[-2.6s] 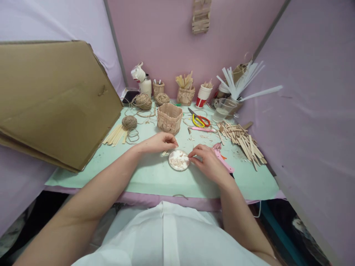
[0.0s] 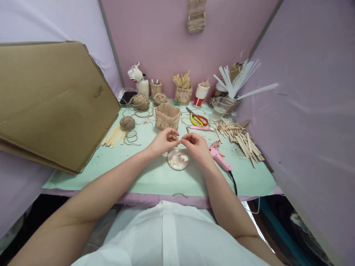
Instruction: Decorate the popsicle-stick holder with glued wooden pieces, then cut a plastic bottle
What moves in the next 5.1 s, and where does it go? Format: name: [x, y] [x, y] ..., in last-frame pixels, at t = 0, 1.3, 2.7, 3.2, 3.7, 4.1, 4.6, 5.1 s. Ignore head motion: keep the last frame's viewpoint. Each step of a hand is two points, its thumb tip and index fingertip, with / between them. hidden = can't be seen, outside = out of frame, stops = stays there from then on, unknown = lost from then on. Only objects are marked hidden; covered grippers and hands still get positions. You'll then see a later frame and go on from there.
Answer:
wooden popsicle stick: hidden hidden hidden hidden hidden [196, 72] [170, 136] [169, 136]
small wood chip: [180, 141] [182, 155] hidden hidden hidden hidden hidden hidden
right hand: [181, 140]/[182, 140] [189, 152]/[185, 156] [189, 86]/[187, 87] [186, 87]/[186, 87] [187, 81]/[188, 81] [207, 61]/[204, 63] [178, 123]/[175, 124] [174, 126]/[177, 129]

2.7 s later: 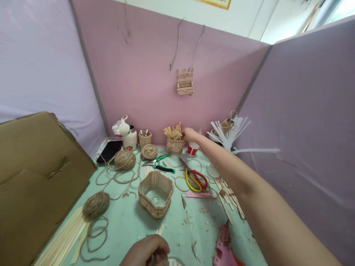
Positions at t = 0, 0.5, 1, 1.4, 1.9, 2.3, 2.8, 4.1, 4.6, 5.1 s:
scissors with red and yellow handles: [191, 174] [191, 174] [191, 174] [191, 174] [191, 174] [191, 174] [191, 174] [201, 167] outside outside
wooden popsicle stick: hidden hidden hidden [192, 134] outside outside outside outside outside outside
right hand: [184, 138]/[181, 138] [180, 139]/[181, 137] [182, 134]/[182, 133] [203, 126]/[200, 126] [173, 237]/[169, 236] [167, 245]/[172, 243] [167, 247]/[169, 257] [204, 176]/[205, 171] outside unknown

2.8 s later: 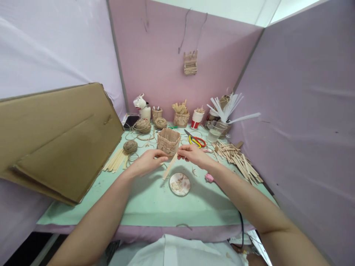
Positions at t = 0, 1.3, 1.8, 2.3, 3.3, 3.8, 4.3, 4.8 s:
scissors with red and yellow handles: [193, 139] [200, 131] [216, 172] [212, 183] [203, 206] [201, 205] [200, 207] [199, 202]
wooden popsicle stick: [170, 166] [168, 157] [174, 165] [187, 196] [188, 206] [188, 207] [187, 207] [187, 200]
left hand: [168, 161]/[169, 161] [174, 154]/[169, 157] [180, 164]/[176, 163] [193, 187]/[189, 192] [192, 196]/[189, 198] [193, 196]/[188, 198] [192, 197]/[187, 200] [190, 192]/[186, 194]
right hand: [177, 152]/[178, 158] [201, 134]/[202, 132] [211, 180]/[212, 183] unknown

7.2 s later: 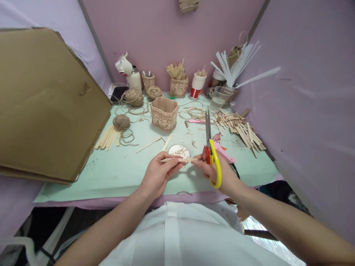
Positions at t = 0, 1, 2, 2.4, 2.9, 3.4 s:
scissors with red and yellow handles: [211, 148] [207, 173] [198, 173] stops
wooden popsicle stick: [180, 160] [185, 170] [185, 174] stops
left hand: [181, 159]/[174, 161] [189, 160]/[188, 165] [188, 161]/[185, 168] [187, 161]/[185, 168] [185, 163]/[186, 168] [184, 164]/[187, 169]
right hand: [190, 160]/[198, 163] [201, 186]/[212, 192] [194, 179]/[208, 192] [195, 176]/[206, 190] [191, 176]/[204, 191] [190, 181]/[204, 193]

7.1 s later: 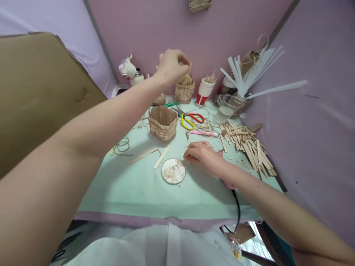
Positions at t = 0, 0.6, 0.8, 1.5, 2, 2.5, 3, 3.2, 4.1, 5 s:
thin wood sliver: hidden hidden hidden hidden [175, 156] [181, 151] [177, 155] [177, 146] [179, 161] hidden
left hand: [189, 67]/[188, 66] [164, 141]/[167, 141] [163, 140]/[167, 140] [166, 150]/[170, 150] [174, 159]/[174, 157] [169, 172]/[174, 174] [178, 168]/[181, 153] [174, 166]/[176, 168] [171, 165]/[174, 161] [173, 161]/[169, 158]
right hand: [188, 157]/[185, 161] [183, 163]/[181, 164] [181, 162]/[179, 164] [180, 162]/[178, 164] [178, 155]/[177, 159] [185, 148]/[184, 152] [179, 153]/[180, 157] [183, 144]/[184, 147] [182, 158]/[182, 162] [220, 173]/[225, 168]

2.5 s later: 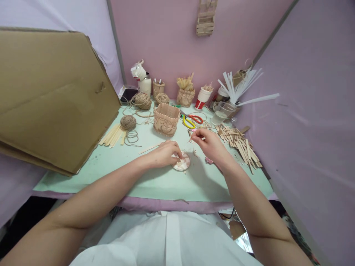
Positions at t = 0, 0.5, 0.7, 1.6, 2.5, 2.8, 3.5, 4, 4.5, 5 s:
pink hot glue gun: [211, 159] [211, 159] [211, 159] [211, 159] [211, 159] [216, 158] [209, 148] stops
thin wood sliver: [190, 139] [188, 141] [189, 132] [189, 146] hidden hidden hidden hidden hidden hidden
small wood chip: hidden hidden hidden [183, 146] [179, 149] [178, 146] [177, 137] stops
left hand: [178, 158]/[182, 160] [189, 152]/[189, 142] [183, 152]/[184, 155] [183, 149]/[183, 148] [184, 146]/[179, 146] [183, 142]/[178, 143] [181, 136]/[177, 138] stops
right hand: [194, 137]/[193, 140] [190, 139]/[190, 143] [194, 131]/[195, 133] [192, 144]/[191, 147] [219, 161]/[223, 158] [215, 162]/[223, 164] [210, 146]/[199, 156] stops

